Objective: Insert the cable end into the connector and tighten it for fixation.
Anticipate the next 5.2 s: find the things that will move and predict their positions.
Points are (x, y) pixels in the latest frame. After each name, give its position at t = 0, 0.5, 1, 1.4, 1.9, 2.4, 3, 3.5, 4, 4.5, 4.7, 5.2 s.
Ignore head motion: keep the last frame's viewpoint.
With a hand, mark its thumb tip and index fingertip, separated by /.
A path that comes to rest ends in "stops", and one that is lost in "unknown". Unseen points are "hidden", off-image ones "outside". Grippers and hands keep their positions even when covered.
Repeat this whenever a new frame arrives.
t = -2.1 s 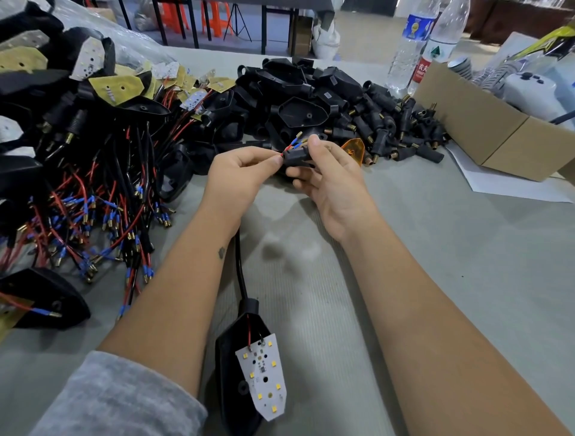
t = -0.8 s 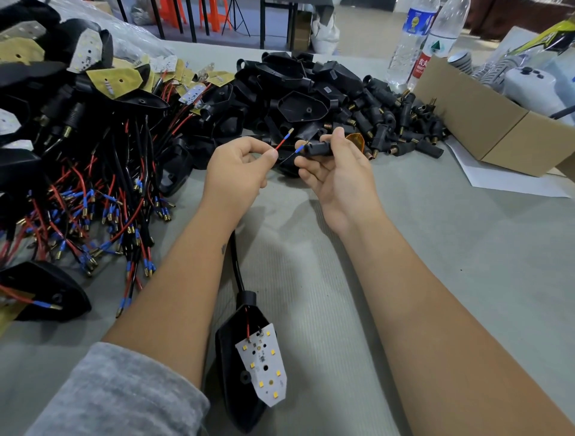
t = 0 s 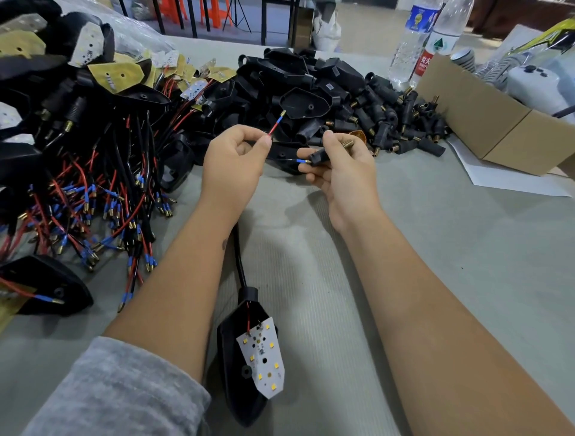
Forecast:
black lamp housing with LED board and cable: (248, 360) (247, 362) (246, 371) (246, 371) (244, 371) (240, 372) (245, 366) stops
black cylindrical connector: (321, 156) (322, 150) (303, 155) (288, 160) (293, 158) (307, 157) (319, 151) (316, 151) (308, 147) (303, 151) stops
left hand: (266, 135)/(272, 139) (279, 147)/(271, 148) (267, 153)/(276, 146) (267, 146)/(280, 145) (259, 133)/(276, 134) (262, 132)/(274, 128) (284, 159)/(293, 155) (281, 154)/(289, 149) (274, 149)/(276, 148) (276, 148)/(279, 148) (281, 150)/(283, 148) (287, 152)/(287, 148)
right hand: (327, 133)/(323, 140) (325, 130)/(325, 139) (311, 142)/(303, 143) (295, 155)/(299, 146) (313, 141)/(293, 142) (334, 134)/(313, 143) (348, 136)/(326, 141) (346, 135)/(324, 140) (327, 132)/(315, 135) (308, 148)/(315, 137) stops

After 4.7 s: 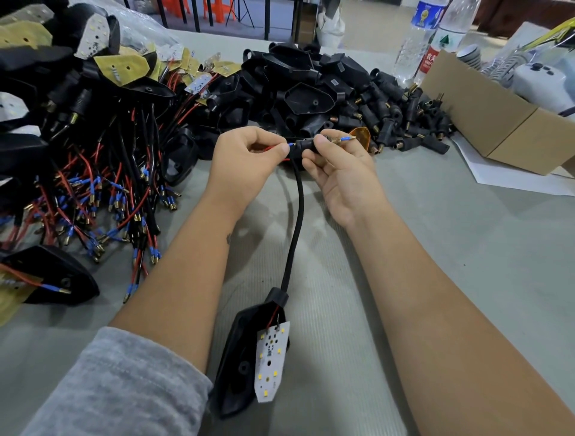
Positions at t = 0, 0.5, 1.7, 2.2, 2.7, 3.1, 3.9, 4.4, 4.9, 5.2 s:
black lamp housing with LED board and cable: (249, 358) (249, 359) (258, 361) (265, 335) (268, 339) (269, 339) (270, 337) (270, 340) (270, 340) (270, 334)
black cylindrical connector: (308, 147) (309, 147) (304, 145) (307, 140) (312, 142) (317, 140) (313, 144) (317, 143) (317, 143) (327, 143)
left hand: (285, 145)/(287, 143) (291, 147)/(292, 143) (276, 137)/(280, 142) (293, 151)/(291, 129) (287, 152)/(289, 139) (292, 154)/(292, 153) (294, 153)/(297, 147) (298, 150)/(299, 153) (298, 144)/(303, 152) (306, 161)/(306, 176)
right hand: (313, 142)/(320, 134) (313, 143)/(320, 134) (308, 143)/(312, 137) (311, 142)/(317, 135) (318, 136)/(321, 136) (325, 131)/(329, 140) (321, 130)/(324, 137) (322, 130)/(327, 138) (321, 127)/(320, 143) (333, 126)/(334, 142)

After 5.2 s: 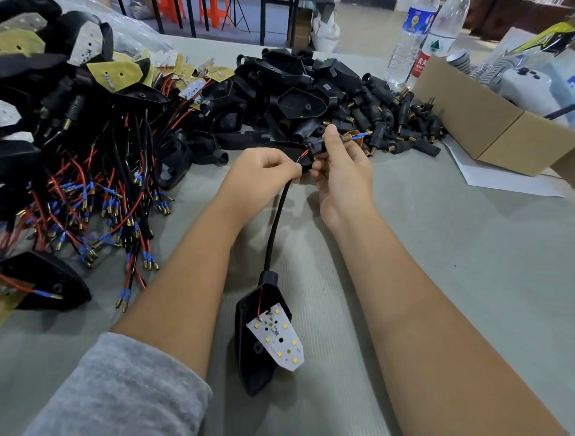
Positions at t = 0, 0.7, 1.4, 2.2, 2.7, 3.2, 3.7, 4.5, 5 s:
black lamp housing with LED board and cable: (264, 337) (263, 336) (258, 307) (254, 298) (253, 279) (253, 255) (252, 253) (264, 237) (264, 221)
black cylindrical connector: (319, 147) (316, 155) (318, 151) (308, 156) (312, 157) (319, 155) (308, 156) (306, 176) (302, 163)
left hand: (298, 165)/(299, 180) (303, 164)/(308, 173) (294, 158)/(298, 177) (299, 166)/(301, 174) (296, 169)/(303, 192) (296, 171)/(297, 197) (294, 171)/(299, 191) (308, 180)/(302, 200) (300, 167)/(301, 187)
right hand: (325, 130)/(325, 146) (316, 134)/(318, 152) (322, 137)/(319, 146) (306, 138)/(313, 157) (314, 137)/(314, 154) (325, 134)/(323, 149) (318, 130)/(300, 151) (360, 131)/(344, 139) (304, 139)/(292, 151)

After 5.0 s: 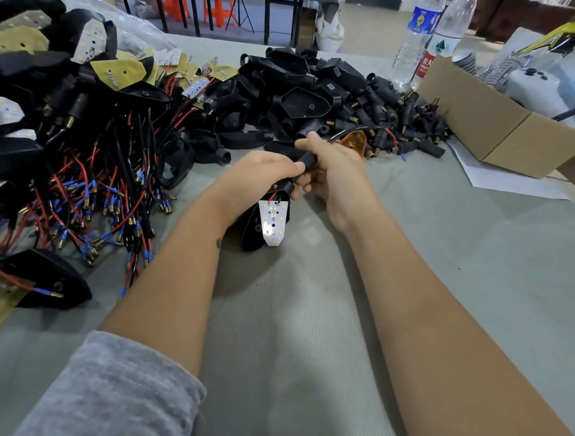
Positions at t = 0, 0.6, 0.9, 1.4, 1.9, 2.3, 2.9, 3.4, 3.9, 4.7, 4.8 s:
black lamp housing with LED board and cable: (266, 220) (287, 178) (290, 174) (287, 160) (290, 153) (293, 147) (282, 142) (278, 149) (272, 146) (256, 143) (251, 138)
black cylindrical connector: (305, 163) (330, 153) (337, 152) (340, 138) (349, 137) (354, 140) (350, 142) (344, 140) (340, 146) (318, 140) (313, 138)
left hand: (303, 166)/(304, 187) (302, 169)/(290, 150) (298, 198)/(294, 152) (294, 181)/(293, 133) (292, 173)/(286, 141) (288, 163)/(280, 152) (270, 141)/(261, 126) (272, 130)/(291, 122) (275, 124)/(278, 122) (254, 122)/(258, 122) (246, 117)/(250, 121)
right hand: (307, 138)/(295, 151) (336, 130)/(334, 143) (343, 132)/(340, 143) (320, 136)/(328, 139) (316, 137)/(321, 137) (317, 137)/(323, 133) (314, 139)/(323, 140) (307, 142)/(315, 139) (293, 139)/(294, 136) (348, 126)/(330, 137) (342, 125)/(329, 139)

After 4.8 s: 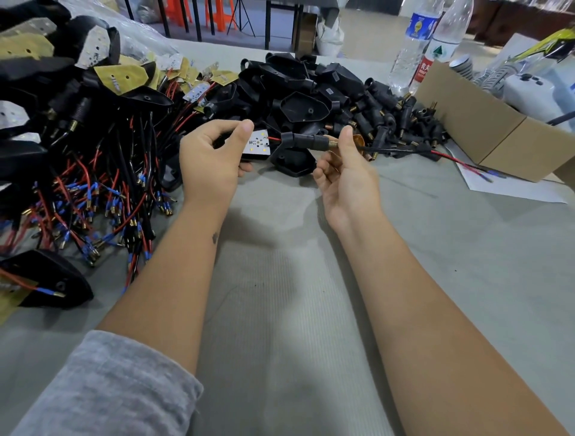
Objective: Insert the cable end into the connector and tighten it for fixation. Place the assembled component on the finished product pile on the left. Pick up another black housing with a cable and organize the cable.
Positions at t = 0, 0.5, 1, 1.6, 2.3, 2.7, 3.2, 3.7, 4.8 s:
black lamp housing with LED board and cable: (251, 142) (228, 120) (150, 70) outside outside stops
black cylindrical connector: (312, 142) (288, 142) (198, 106) outside outside outside outside outside hidden
black cable with yellow-backed LED board: hidden hidden hidden hidden hidden hidden (159, 139) (271, 146) (329, 149)
left hand: (246, 122)/(250, 125) (237, 120)/(248, 121) (219, 108)/(226, 106) outside (139, 67)/(157, 78) (210, 130)/(208, 139) (189, 110)/(196, 117) (317, 141)/(325, 136) (269, 162)/(270, 165)
right hand: (340, 130)/(327, 143) (308, 146)/(300, 149) (237, 152)/(211, 154) (55, 88)/outside (184, 146)/(159, 148) (283, 154)/(263, 153) (282, 155)/(266, 158) (264, 169)/(258, 149) (337, 135)/(320, 137)

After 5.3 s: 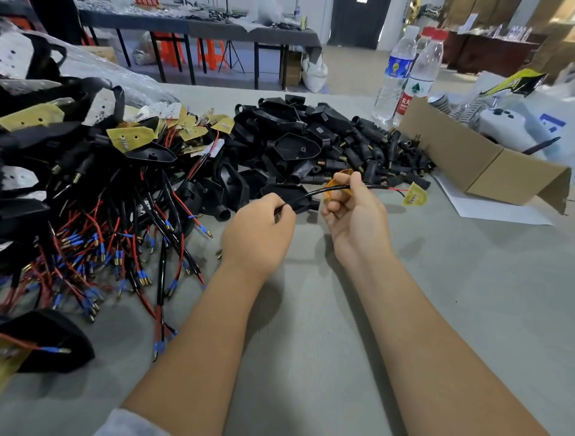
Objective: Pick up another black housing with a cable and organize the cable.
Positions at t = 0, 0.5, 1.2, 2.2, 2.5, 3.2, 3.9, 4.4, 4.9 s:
black cable with yellow-backed LED board: (323, 190) (371, 186) (353, 186) (374, 205) (372, 202) (366, 208) (375, 195) (377, 197) (385, 198)
empty black lamp housing: (289, 198) (289, 198) (282, 204) (276, 190) (275, 188) (275, 196) (276, 190) (280, 179) (289, 193)
left hand: (281, 203)/(281, 219) (271, 199)/(265, 183) (284, 218)/(284, 200) (272, 199)/(265, 186) (263, 198)/(262, 182) (260, 201)/(259, 183) (260, 196)/(258, 178) (260, 193)/(260, 173) (269, 200)/(275, 180)
right hand: (349, 174)/(331, 178) (358, 176)/(338, 177) (327, 178)/(314, 181) (339, 182)/(345, 191) (334, 176)/(332, 178) (313, 192)/(312, 189) (319, 190)/(324, 188) (319, 190)/(321, 193) (325, 184)/(328, 187)

